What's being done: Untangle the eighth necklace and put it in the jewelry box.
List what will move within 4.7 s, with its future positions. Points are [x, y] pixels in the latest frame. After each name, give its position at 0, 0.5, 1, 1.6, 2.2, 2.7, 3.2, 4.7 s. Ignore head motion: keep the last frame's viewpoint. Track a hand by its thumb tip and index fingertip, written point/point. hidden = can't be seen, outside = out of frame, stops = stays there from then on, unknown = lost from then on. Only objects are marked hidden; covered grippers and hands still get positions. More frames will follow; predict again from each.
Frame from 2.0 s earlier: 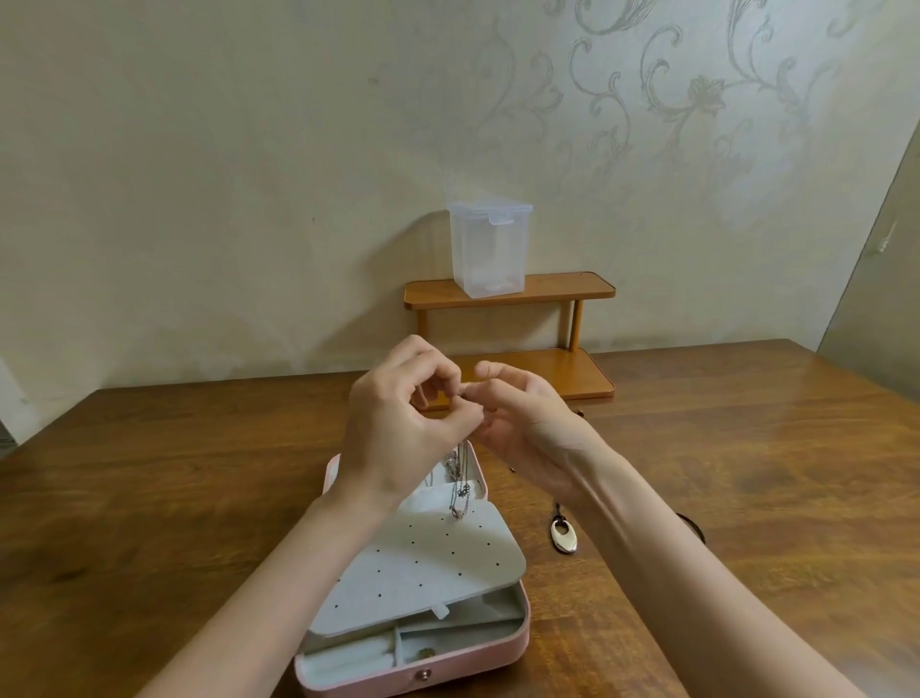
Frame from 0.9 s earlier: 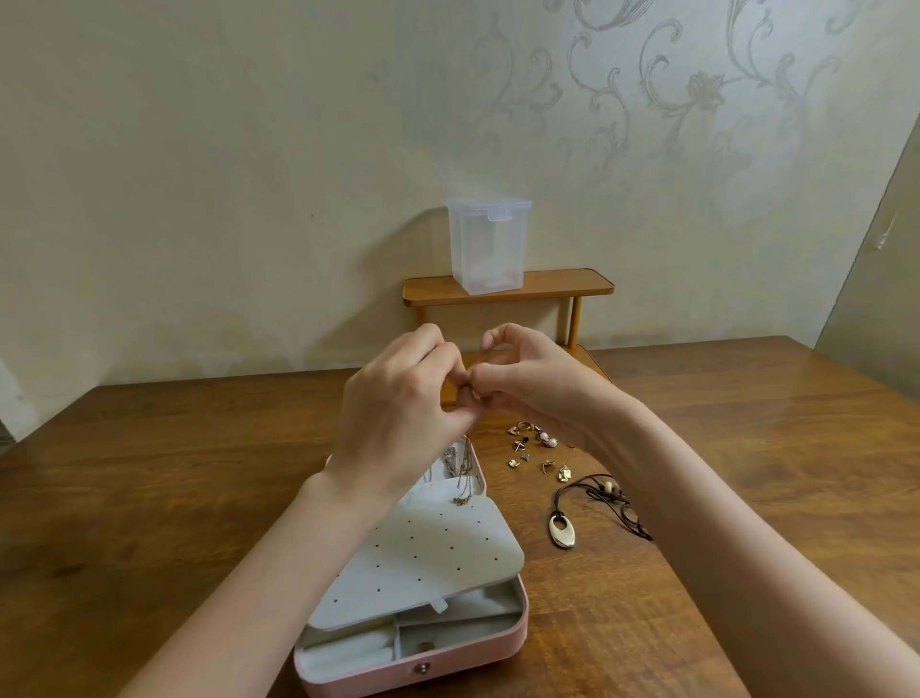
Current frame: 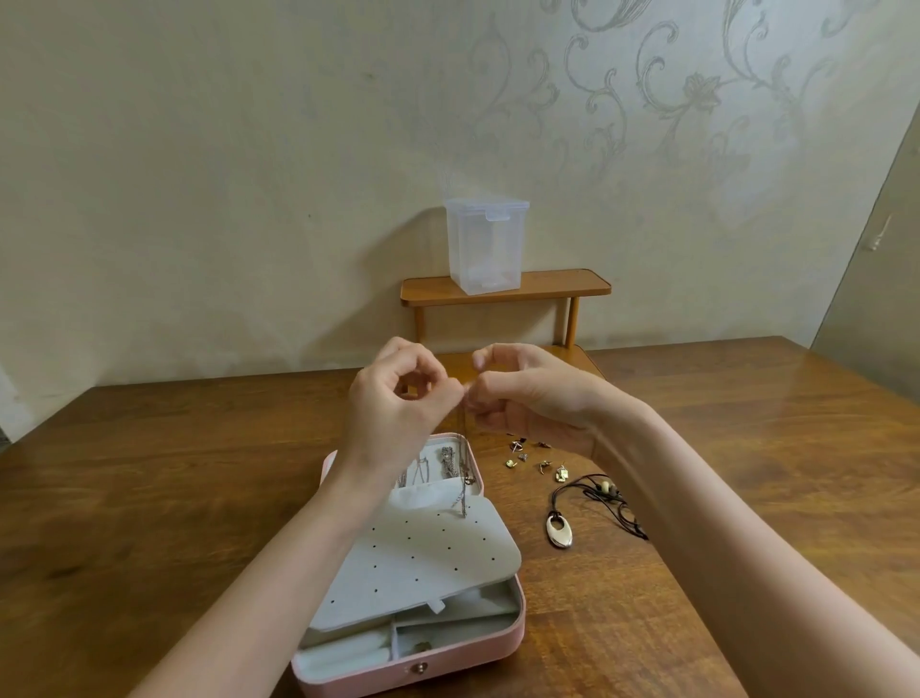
thin metal chain necklace: [464, 453] [450, 427] [448, 421] [458, 420] [449, 438] [446, 407] [456, 345] [452, 330]
left hand: [464, 378]/[450, 392] [425, 373]/[419, 392] [419, 392]/[410, 384] [428, 392]/[420, 384] [433, 369]/[449, 421] [366, 340]/[423, 354] [433, 310]/[488, 341] [443, 315]/[460, 319]
right hand: [458, 400]/[473, 371] [479, 367]/[496, 339] [472, 378]/[485, 350] [467, 396]/[469, 406] [478, 364]/[467, 426] [532, 380]/[501, 382] [481, 400]/[451, 378] [462, 347]/[452, 345]

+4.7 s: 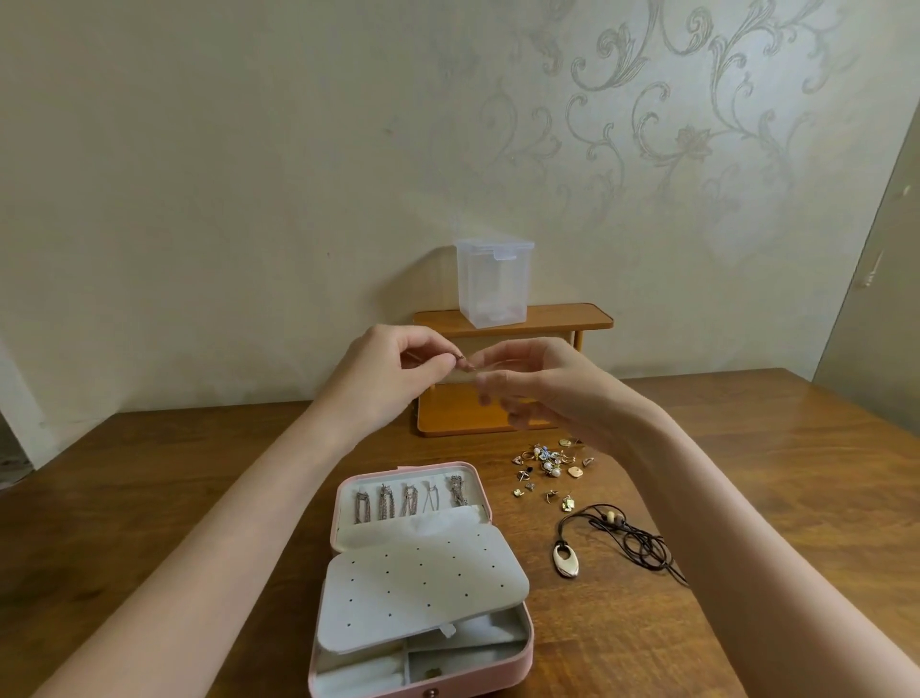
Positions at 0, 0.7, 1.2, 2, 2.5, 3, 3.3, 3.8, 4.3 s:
thin metal chain necklace: [464, 366] [514, 307] [487, 328] [452, 357] [474, 358] [451, 361] [435, 368] [422, 407] [429, 438]
pink jewelry box: [421, 587] [421, 587] [421, 587] [426, 573] [420, 559] [417, 567] stops
left hand: [456, 352]/[472, 356] [450, 409]/[468, 431] [452, 437]/[455, 457] [414, 465]/[414, 453] [418, 427]/[415, 431] [409, 482]/[404, 504] [420, 523]/[415, 518] [438, 485]/[434, 488] [448, 437]/[423, 406]
right hand: [473, 381]/[464, 379] [542, 268]/[532, 278] [432, 404]/[407, 429] [450, 336]/[453, 344] [479, 311]/[481, 324] [446, 314]/[446, 327] [430, 327]/[431, 342] [423, 358]/[422, 376] [425, 403]/[426, 413]

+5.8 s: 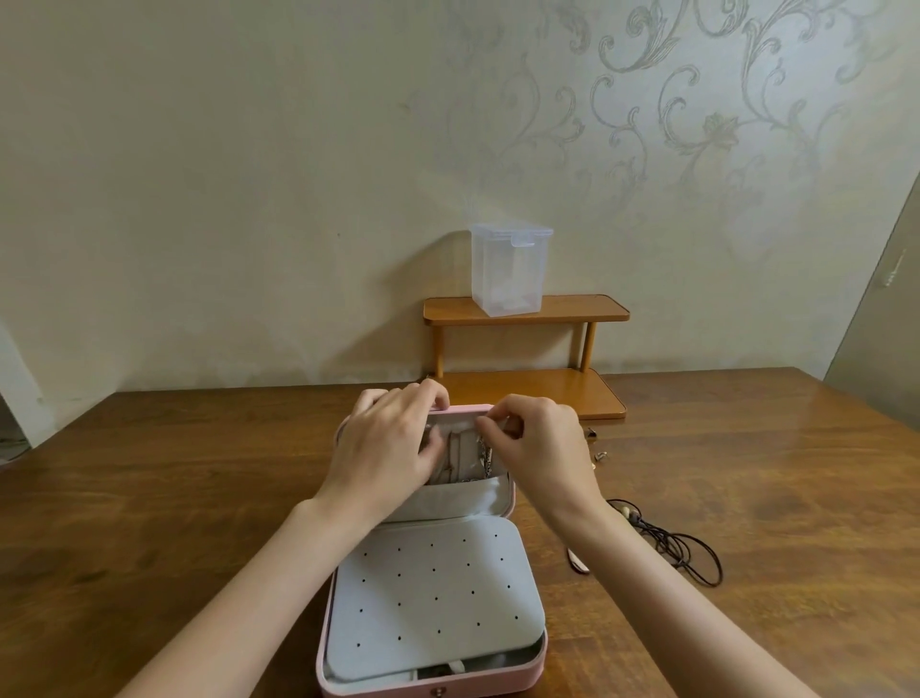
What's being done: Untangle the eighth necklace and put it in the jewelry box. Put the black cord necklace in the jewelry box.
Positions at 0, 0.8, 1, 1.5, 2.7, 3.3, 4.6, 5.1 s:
thin metal chain necklace: [454, 449] [459, 447] [459, 447] [455, 453] [450, 444] [449, 474] stops
black cord necklace with oval pendant: [661, 540] [661, 540] [661, 540] [661, 540] [661, 540] [661, 540] [542, 340] [438, 295]
pink jewelry box: [433, 558] [433, 559] [433, 559] [432, 558] [431, 559] [430, 558] [436, 581] [436, 581]
left hand: [435, 439]/[442, 413] [449, 441]/[446, 417] [447, 447]/[446, 417] [454, 428]/[461, 388] [429, 423]/[462, 387] [436, 432]/[460, 397] [515, 340]/[524, 362] [413, 218]/[423, 236]
right hand: [479, 411]/[481, 417] [459, 411]/[466, 413] [464, 401]/[480, 415] [466, 432]/[470, 432] [454, 474]/[435, 472] [479, 435]/[457, 441] [642, 264]/[632, 274] [514, 452]/[515, 462]

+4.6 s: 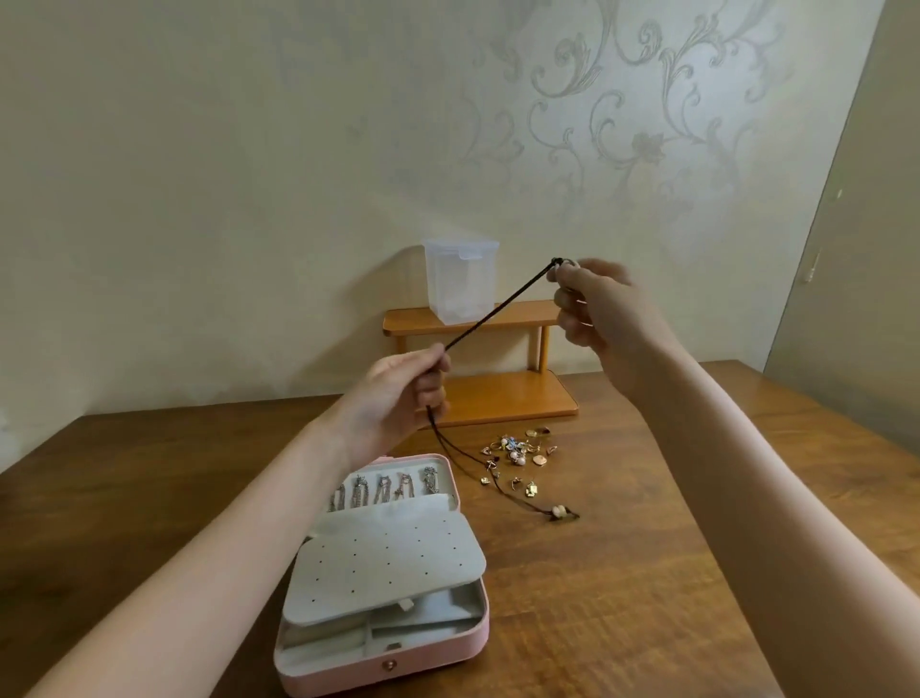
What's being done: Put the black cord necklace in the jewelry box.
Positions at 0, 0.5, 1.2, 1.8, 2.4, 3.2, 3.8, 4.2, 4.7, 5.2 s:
black cord necklace with oval pendant: [460, 345] [370, 310] [352, 372] [393, 367] [361, 392] [347, 391] [385, 397] [419, 420] [402, 453] [388, 445]
pink jewelry box: [384, 573] [384, 573] [384, 573] [389, 568] [378, 552] stops
left hand: [447, 347]/[454, 366] [346, 242]/[355, 257] [357, 275]/[378, 290] [324, 459]/[325, 473] [364, 478]/[361, 482] [382, 495]/[355, 502] [418, 460]/[373, 403] [383, 460]/[383, 406] [378, 467]/[373, 424] [378, 473]/[382, 437]
right hand: [555, 275]/[544, 284] [460, 449]/[462, 458] [341, 357]/[326, 377] [389, 301]/[372, 335] [361, 312]/[341, 348] [351, 319]/[328, 355] [396, 335]/[378, 371] [418, 373]/[410, 402] [409, 453]/[424, 442] [404, 416]/[423, 431]

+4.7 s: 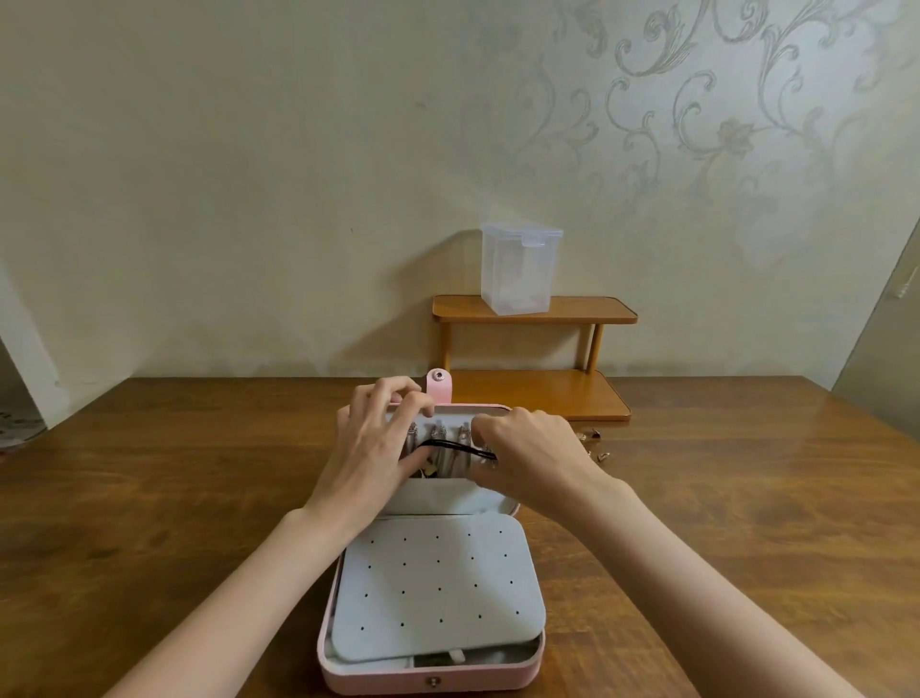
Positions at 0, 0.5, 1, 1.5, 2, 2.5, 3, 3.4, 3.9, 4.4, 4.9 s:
black cord necklace with oval pendant: [460, 448] [445, 437] [451, 436] [457, 439] [448, 449] [446, 454] [455, 438] [459, 434] [478, 452] [489, 434] [474, 427]
left hand: [427, 459]/[429, 414] [427, 464]/[435, 427] [430, 464]/[437, 426] [434, 465]/[448, 413] [433, 460]/[442, 404] [423, 455]/[465, 418] [423, 453]/[455, 414] [411, 466]/[450, 415] [458, 458]/[438, 432] [447, 441]/[435, 427] [441, 447]/[435, 426]
right hand: [465, 447]/[480, 437] [462, 408]/[479, 426] [492, 400]/[502, 428] [461, 449]/[453, 432] [468, 412]/[458, 407] [451, 398]/[457, 396] [465, 401]/[489, 410] [480, 388]/[502, 411] [486, 484]/[496, 468] [465, 418]/[478, 436] [488, 413]/[497, 428]

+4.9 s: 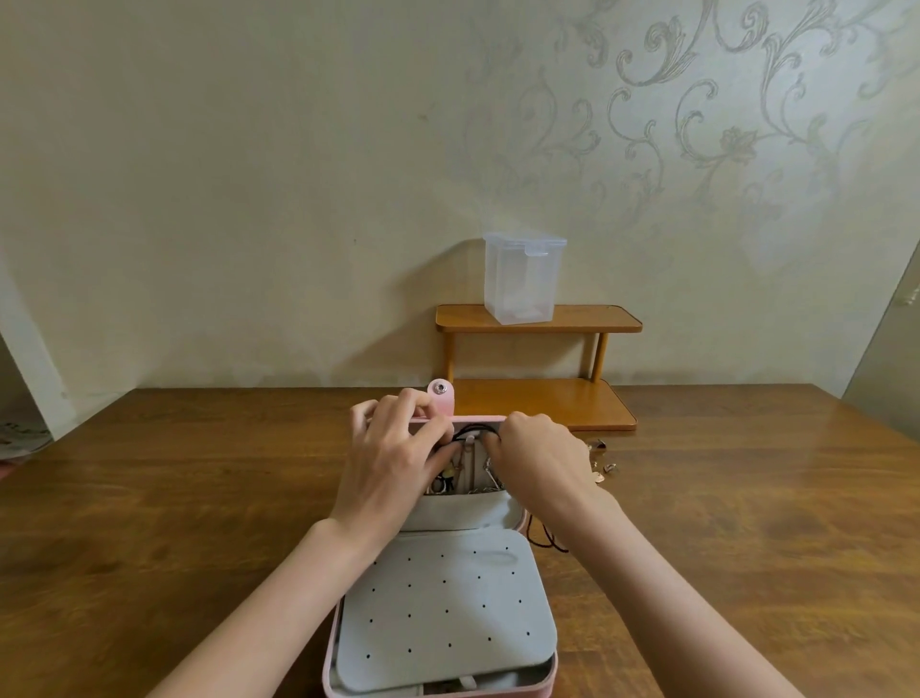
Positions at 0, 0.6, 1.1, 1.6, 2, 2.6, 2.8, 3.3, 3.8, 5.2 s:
black cord necklace with oval pendant: [477, 439] [488, 460] [464, 462] [462, 444] [459, 446] [477, 471] [474, 469] [505, 499] [462, 500] [460, 505]
pink jewelry box: [440, 568] [440, 569] [441, 569] [439, 568] [452, 574] [460, 581] [460, 586] [464, 595] [464, 602] [467, 626]
left hand: [444, 459]/[438, 437] [448, 484]/[433, 458] [438, 483]/[476, 441] [453, 434]/[450, 422] [449, 447]/[439, 431] [455, 451]/[465, 431] [461, 489]/[472, 435] [471, 493]/[474, 447] [461, 467]/[469, 437] [478, 487]/[467, 479]
right hand: [491, 425]/[501, 439] [512, 498]/[524, 506] [491, 514]/[475, 503] [466, 416]/[489, 440] [478, 415]/[503, 444] [503, 477]/[511, 476] [500, 472]/[521, 484] [491, 469]/[500, 466] [481, 454]/[474, 452] [471, 469]/[470, 483]

